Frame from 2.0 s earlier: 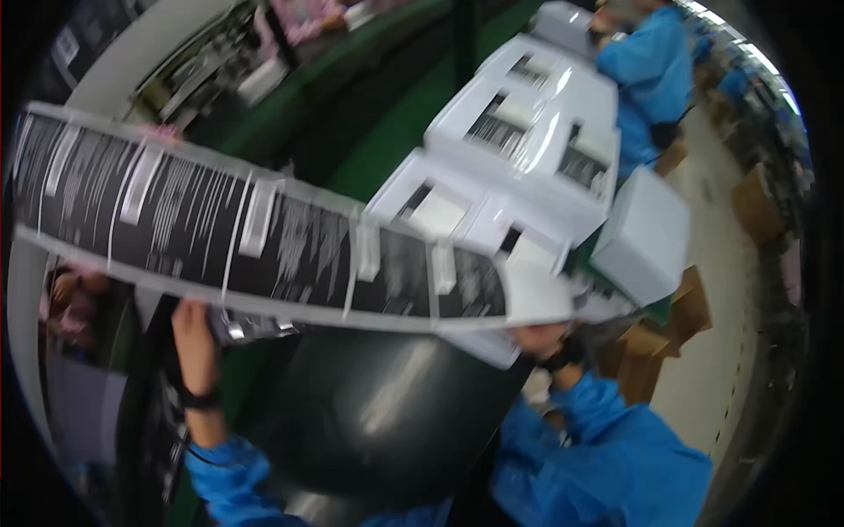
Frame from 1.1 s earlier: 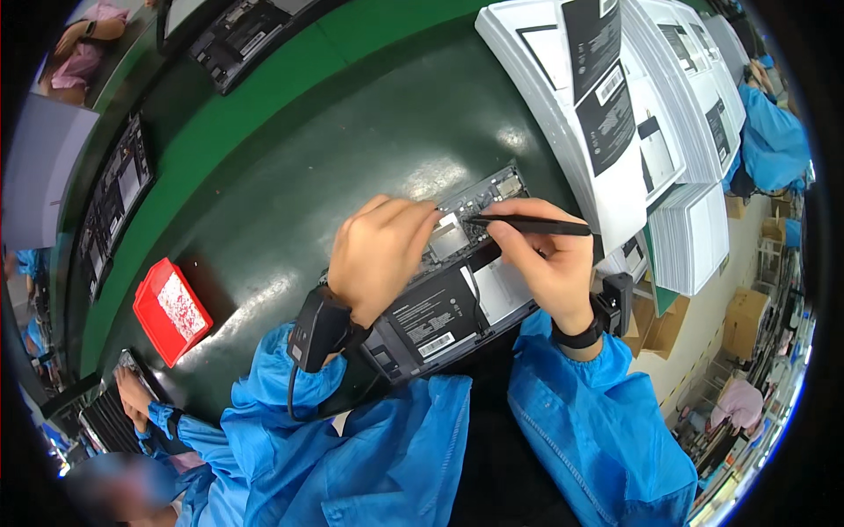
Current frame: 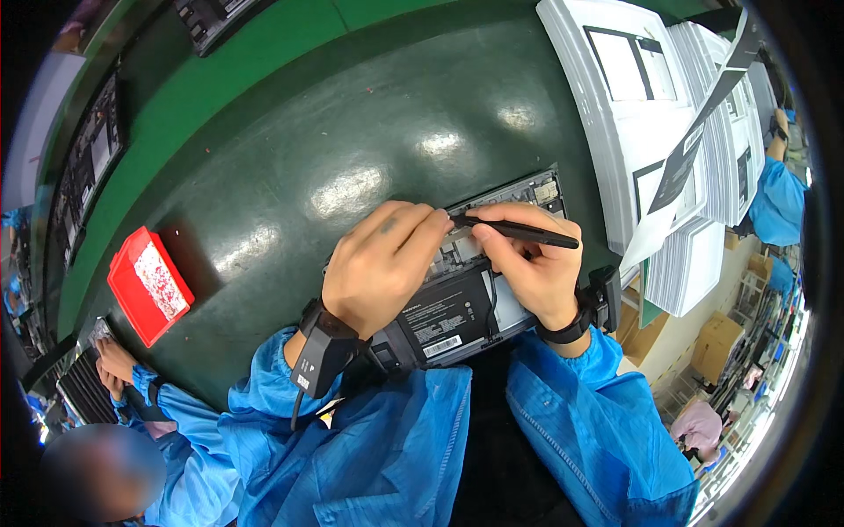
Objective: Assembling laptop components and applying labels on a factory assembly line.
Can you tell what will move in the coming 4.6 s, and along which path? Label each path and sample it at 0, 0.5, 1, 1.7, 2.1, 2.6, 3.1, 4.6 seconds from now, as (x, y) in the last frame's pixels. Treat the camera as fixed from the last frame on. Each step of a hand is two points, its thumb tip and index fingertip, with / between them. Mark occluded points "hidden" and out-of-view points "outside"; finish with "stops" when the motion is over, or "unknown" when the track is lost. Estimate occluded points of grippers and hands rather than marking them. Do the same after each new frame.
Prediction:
black tweezers: (520, 231) (513, 239) (534, 221) (547, 219) (535, 308) (433, 434) (449, 434) (531, 223)
left hand: (433, 240)/(439, 220) (433, 240)/(441, 219) (346, 241)/(355, 224) (451, 234)/(451, 198) (377, 286)/(391, 237) (405, 365)/(389, 329) (407, 358)/(394, 345) (433, 233)/(433, 218)
right hand: (479, 235)/(480, 213) (475, 241)/(471, 220) (488, 226)/(490, 205) (516, 225)/(516, 202) (460, 346)/(456, 318) (408, 448)/(381, 461) (400, 437)/(367, 448) (490, 225)/(488, 206)

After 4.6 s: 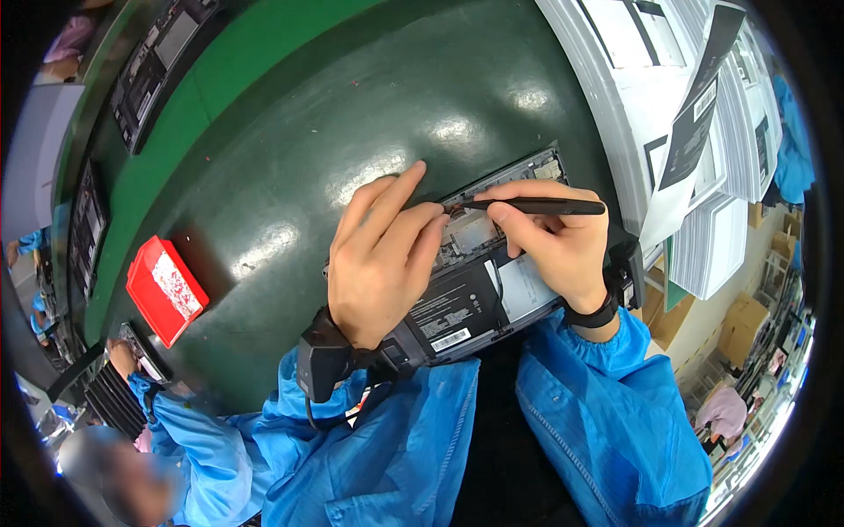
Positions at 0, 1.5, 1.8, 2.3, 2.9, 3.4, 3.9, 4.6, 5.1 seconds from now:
open laptop chassis with battery: (462, 261) (462, 261) (462, 261) (462, 261) (462, 261) (457, 267) (444, 194) outside outside
black tweezers: (535, 206) (531, 208) (528, 203) (533, 205) (511, 223) (596, 248) (589, 170) (571, 154) (499, 84)
left hand: (434, 222)/(432, 206) (426, 240)/(435, 215) (430, 242)/(442, 215) (426, 243)/(445, 212) (424, 250)/(437, 218) (410, 358)/(350, 315) (385, 268)/(355, 228) (311, 25)/(294, 3) (311, 18)/(289, 1)
right hand: (492, 210)/(488, 190) (487, 216)/(483, 194) (486, 208)/(483, 190) (488, 211)/(487, 192) (474, 226)/(471, 205) (561, 246)/(562, 229) (555, 173)/(550, 149) (544, 152)/(547, 141) (487, 108)/(512, 78)

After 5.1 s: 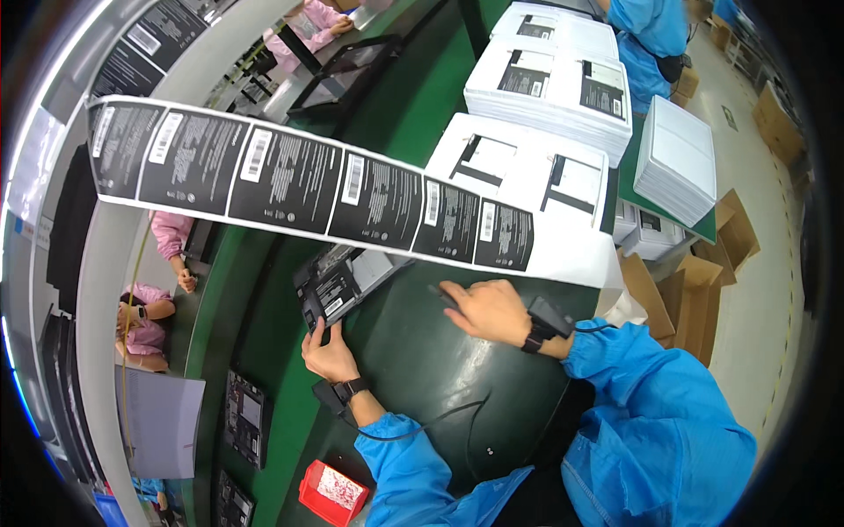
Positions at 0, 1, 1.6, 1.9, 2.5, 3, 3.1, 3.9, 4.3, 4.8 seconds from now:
open laptop chassis with battery: (348, 274) (307, 332) stops
long strip of black labels: (330, 191) (330, 191) (330, 191) (330, 191) (330, 191) (363, 234) (368, 229) (362, 244) (352, 240) (352, 240)
white tray with two batteries: (521, 178) (521, 178) (499, 260) (462, 351) (485, 330) (469, 337) stops
black barcode label: (504, 237) (504, 237) (504, 237) (504, 244) (505, 258) (505, 270) (508, 272) (575, 194) (452, 353) (444, 324)
black barcode label: (447, 221) (447, 221) (447, 221) (443, 227) (436, 238) (430, 247) (431, 251) hidden hidden hidden
black barcode label: (377, 202) (377, 202) (377, 202) (371, 208) (358, 220) (348, 230) (348, 227) hidden hidden hidden
left hand: (339, 323)/(320, 319) (471, 440)/(464, 428) (399, 258)/(394, 249) (357, 360)/(355, 347) (375, 330)/(372, 322) (455, 259)/(464, 242) (451, 255)/(464, 240) (424, 270)/(405, 261) (458, 365)/(465, 363) (403, 374)/(392, 365)
right hand: (449, 313)/(448, 287) (502, 283)/(492, 258) (590, 206)/(590, 186) (555, 231)/(552, 220) (570, 219)/(549, 196) (534, 241)/(529, 228) (524, 229)/(518, 211) (587, 182)/(595, 167) (479, 332)/(464, 314) (450, 309)/(458, 310)

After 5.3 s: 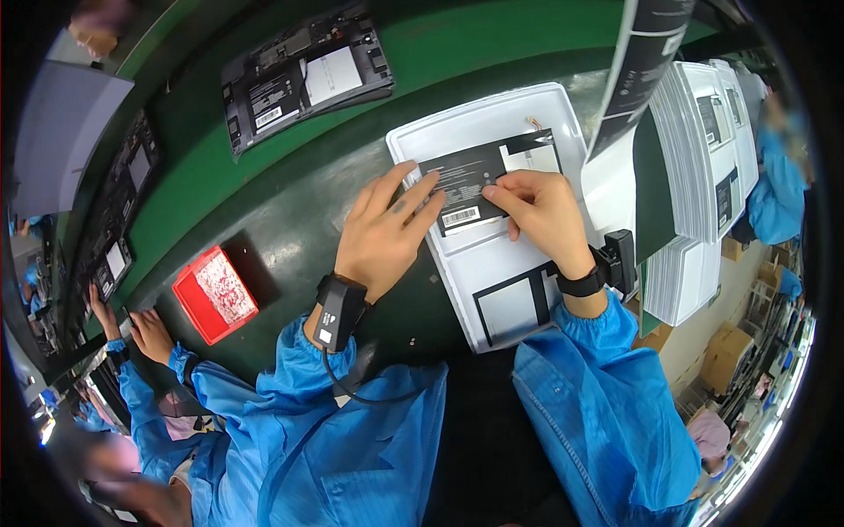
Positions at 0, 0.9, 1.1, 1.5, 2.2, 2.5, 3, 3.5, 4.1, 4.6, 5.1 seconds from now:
long strip of black labels: (633, 86) (586, 47) (595, 54) (589, 48) (654, 187) (654, 187) (654, 187) (654, 187) (654, 187) (654, 187) (652, 57)
white tray with two batteries: (494, 231) (494, 231) (494, 231) (494, 231) (494, 231) (494, 231) (494, 231) (555, 205) (539, 210) (388, 266) (419, 257)
black barcode label: (464, 188) hidden hidden hidden (514, 161) (514, 161) (514, 161) (514, 161) (465, 165) (329, 245) (352, 237)
black barcode label: hidden (625, 153) (632, 158) (702, 214) (551, 295) (546, 284) (551, 282) (541, 276) (527, 306) (398, 354) (420, 344)
black barcode label: hidden (596, 61) (600, 67) (573, 22) hidden hidden hidden hidden (682, 56) (682, 56) (662, 161)
black barcode label: hidden outside outside hidden hidden hidden hidden hidden (673, 1) (673, 1) (648, 74)
left hand: (404, 217)/(433, 193) (653, 97)/(657, 94) (647, 90)/(651, 87) (629, 83)/(603, 59) (532, 321)/(527, 305) (500, 309)/(508, 292) (512, 310)/(534, 291) (584, 347)/(603, 293) (444, 254)/(427, 246) (326, 318)/(305, 299) (674, 220)/(672, 120)
right hand: (491, 192)/(494, 194) (672, 130)/(677, 114) (679, 143)/(686, 130) (756, 236)/(757, 234) (582, 298)/(579, 296) (579, 282)/(574, 285) (578, 283)/(574, 284) (628, 214)/(637, 201) (630, 227)/(635, 220) (682, 147)/(694, 138) (661, 234)/(677, 243)

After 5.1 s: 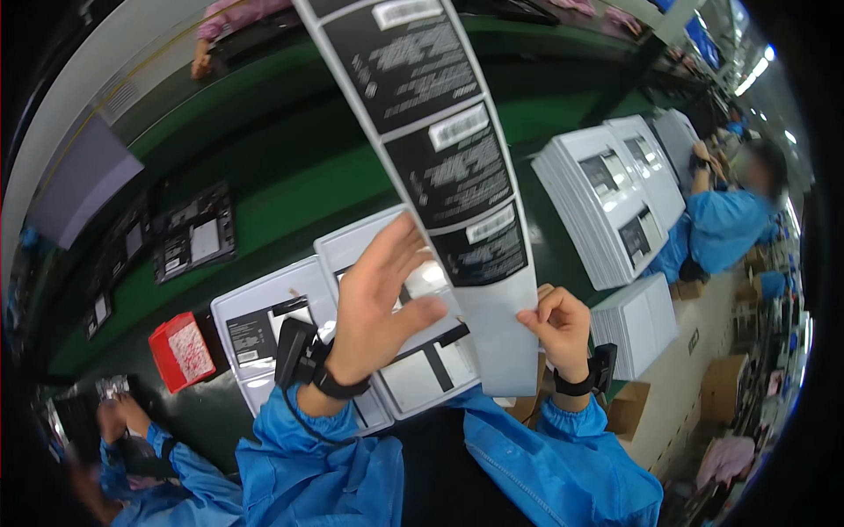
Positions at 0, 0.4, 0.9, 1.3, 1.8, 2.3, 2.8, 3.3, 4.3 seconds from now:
long strip of black labels: (442, 152) (479, 202) (464, 217) (475, 215) (519, 181) (519, 181) (519, 181) (519, 181) (492, 214)
black barcode label: (481, 246) (533, 314) (534, 355) (522, 353) (597, 346) (402, 346) (387, 279) (382, 278) (380, 273)
black barcode label: (451, 167) (509, 263) (516, 312) (511, 311) hidden hidden hidden hidden (539, 328)
left hand: (446, 306)/(430, 214) (528, 302)/(539, 302) (515, 320)/(523, 308) (509, 320)/(516, 307) (504, 366)/(494, 354) (400, 360)/(392, 374) (323, 304)/(323, 288) (339, 307)/(356, 287) (517, 299)/(531, 306)
right hand: (520, 314)/(543, 319) (570, 347)/(576, 343) (554, 338)/(555, 329) (548, 337)/(550, 330) (626, 324)/(628, 319) (436, 330)/(434, 318) (416, 270)/(418, 273) (412, 272)/(415, 273) (553, 312)/(553, 304)

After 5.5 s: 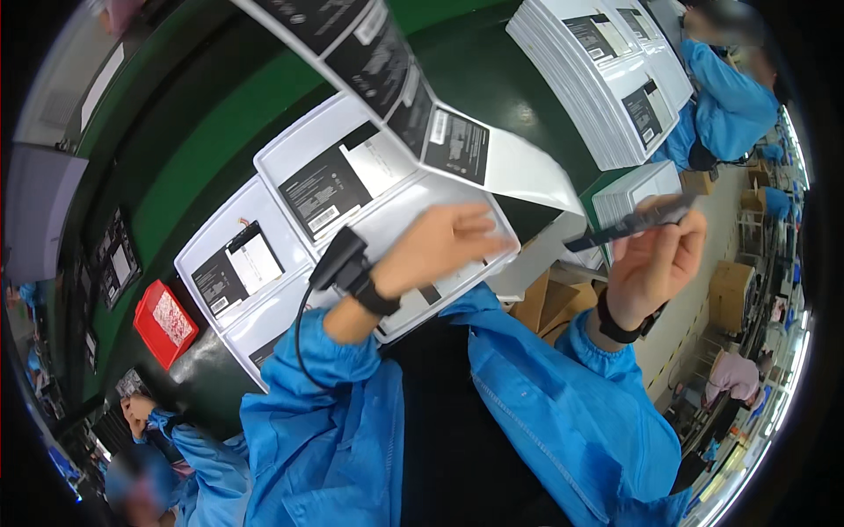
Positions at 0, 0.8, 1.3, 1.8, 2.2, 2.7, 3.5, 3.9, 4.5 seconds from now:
long strip of black labels: (396, 92) (396, 92) (396, 92) (396, 92) (396, 92) (396, 92) (396, 92) (485, 54) (494, 151)
white tray with two batteries: (380, 217) (380, 217) (380, 217) (380, 217) (386, 210) (385, 211) (271, 294) (269, 299) (262, 308)
black barcode label: (324, 191) (324, 191) (324, 191) (324, 191) (324, 191) (332, 189) (220, 291) (221, 294) (217, 302)
black barcode label: (630, 225) (394, 296) (393, 294) (397, 290) (397, 286) (394, 293) (280, 372) (276, 372) (267, 373)
left hand: (489, 213)/(485, 197) (345, 325)/(345, 314) (338, 326)/(347, 302) (366, 326)/(376, 296) (458, 344)/(464, 297) (341, 255)/(333, 273) (233, 333)/(232, 323) (232, 334)/(228, 342) (494, 298)/(488, 253)
right hand: (640, 225)/(650, 230) (416, 268)/(424, 266) (410, 266)/(416, 262) (453, 221)/(454, 208) (484, 181)/(492, 170) (491, 175)/(496, 164) (410, 233)/(404, 220) (509, 133)/(524, 96) (535, 281)/(531, 261)

